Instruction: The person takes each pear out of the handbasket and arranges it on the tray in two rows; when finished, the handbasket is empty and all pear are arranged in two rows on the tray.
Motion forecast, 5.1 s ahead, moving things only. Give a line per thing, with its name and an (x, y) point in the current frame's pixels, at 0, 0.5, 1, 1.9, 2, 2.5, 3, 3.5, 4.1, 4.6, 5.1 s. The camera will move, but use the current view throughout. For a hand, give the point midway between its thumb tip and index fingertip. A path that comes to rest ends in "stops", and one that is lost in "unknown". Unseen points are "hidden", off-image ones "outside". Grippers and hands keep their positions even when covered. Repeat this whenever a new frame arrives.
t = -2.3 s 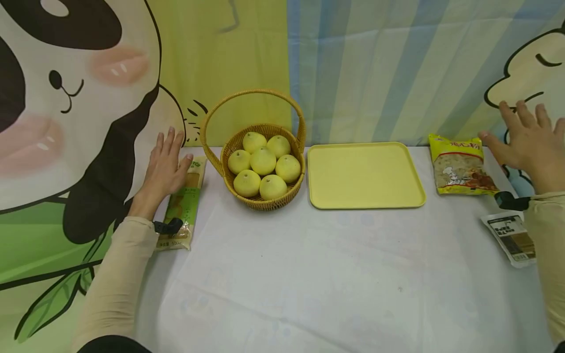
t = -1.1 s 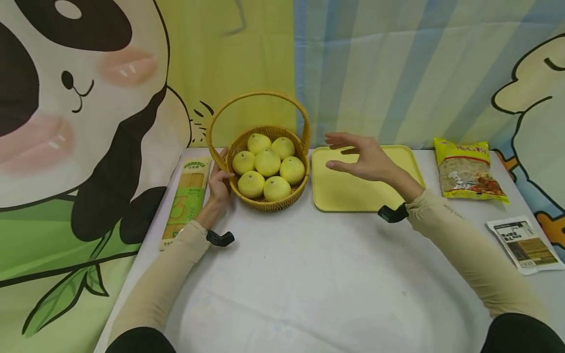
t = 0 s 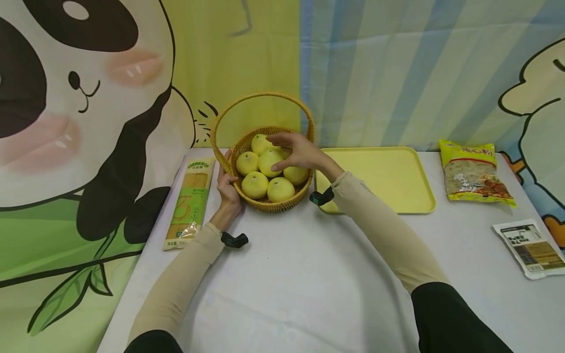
yellow pear: (271, 163) (271, 163) (272, 159) (319, 149) (328, 146) (335, 147) (332, 151) stops
right hand: (267, 153) (262, 162) (263, 157) (313, 145) (321, 142) (329, 142) (325, 146) (325, 146) (327, 145) (318, 140) (294, 157)

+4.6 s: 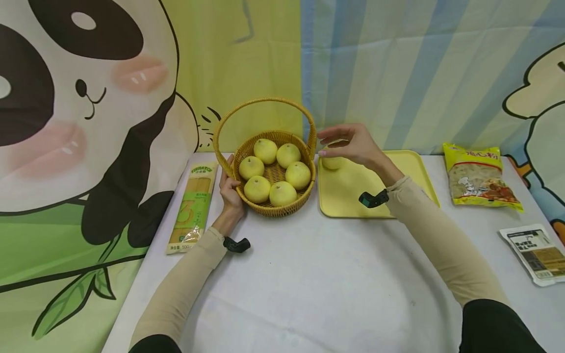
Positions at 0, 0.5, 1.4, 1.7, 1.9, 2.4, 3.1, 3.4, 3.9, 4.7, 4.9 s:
yellow pear: (282, 195) (282, 195) (280, 194) (280, 195) (280, 195) (275, 191) (321, 168) (349, 153) (363, 153) (359, 156) (360, 156)
right hand: (320, 143) (295, 161) (269, 192) (270, 194) (269, 194) (262, 189) (314, 161) (343, 145) (360, 145) (355, 147) (355, 147)

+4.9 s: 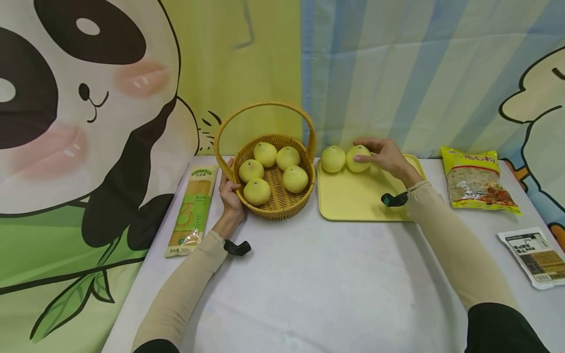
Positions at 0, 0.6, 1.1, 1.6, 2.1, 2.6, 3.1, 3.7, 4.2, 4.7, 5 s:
yellow pear: (295, 179) (295, 179) (295, 179) (295, 179) (294, 177) (292, 179) (292, 184) (295, 176) (319, 170) (366, 152) (384, 149)
right hand: (354, 150) (354, 147) (337, 146) (302, 165) (279, 175) (284, 182) (284, 188) (285, 178) (308, 170) (355, 149) (375, 146)

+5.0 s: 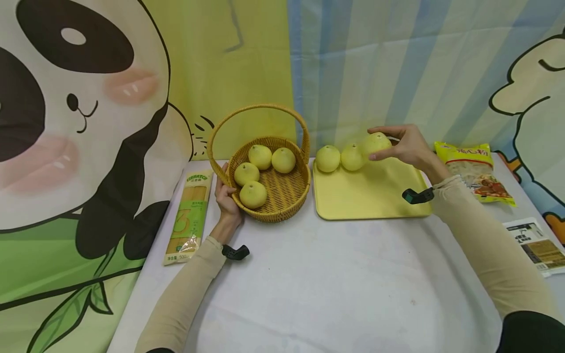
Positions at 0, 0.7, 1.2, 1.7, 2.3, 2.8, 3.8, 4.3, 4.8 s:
right hand: (369, 144) (374, 152) (373, 152) (374, 151) (372, 144) (351, 143) (265, 180) (250, 189) (250, 193)

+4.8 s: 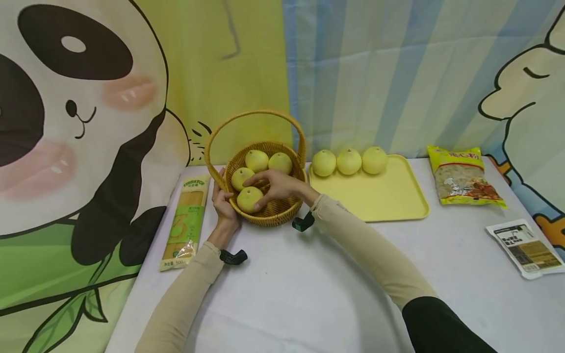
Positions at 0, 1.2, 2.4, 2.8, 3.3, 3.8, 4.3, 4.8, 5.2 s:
yellow pear: (251, 200) (267, 186) (363, 151) (397, 146) (403, 156) (401, 159) stops
right hand: (247, 197) (260, 184) (361, 145) (397, 139) (404, 149) (400, 153) (400, 154) (397, 154) (396, 152)

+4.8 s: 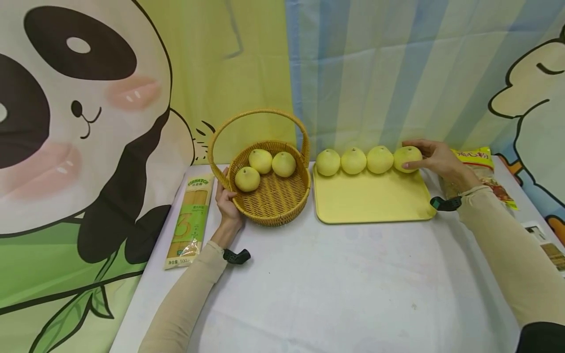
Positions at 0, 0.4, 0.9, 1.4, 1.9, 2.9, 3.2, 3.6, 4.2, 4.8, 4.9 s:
yellow pear: (247, 179) (247, 179) (247, 179) (247, 179) (247, 179) (247, 179) (247, 180) (247, 182) (251, 191) (268, 181) (273, 179)
right hand: (402, 153) (401, 151) (382, 144) (336, 160) (281, 175) (247, 180) (249, 179) (247, 183) (247, 190) (259, 180) (265, 178)

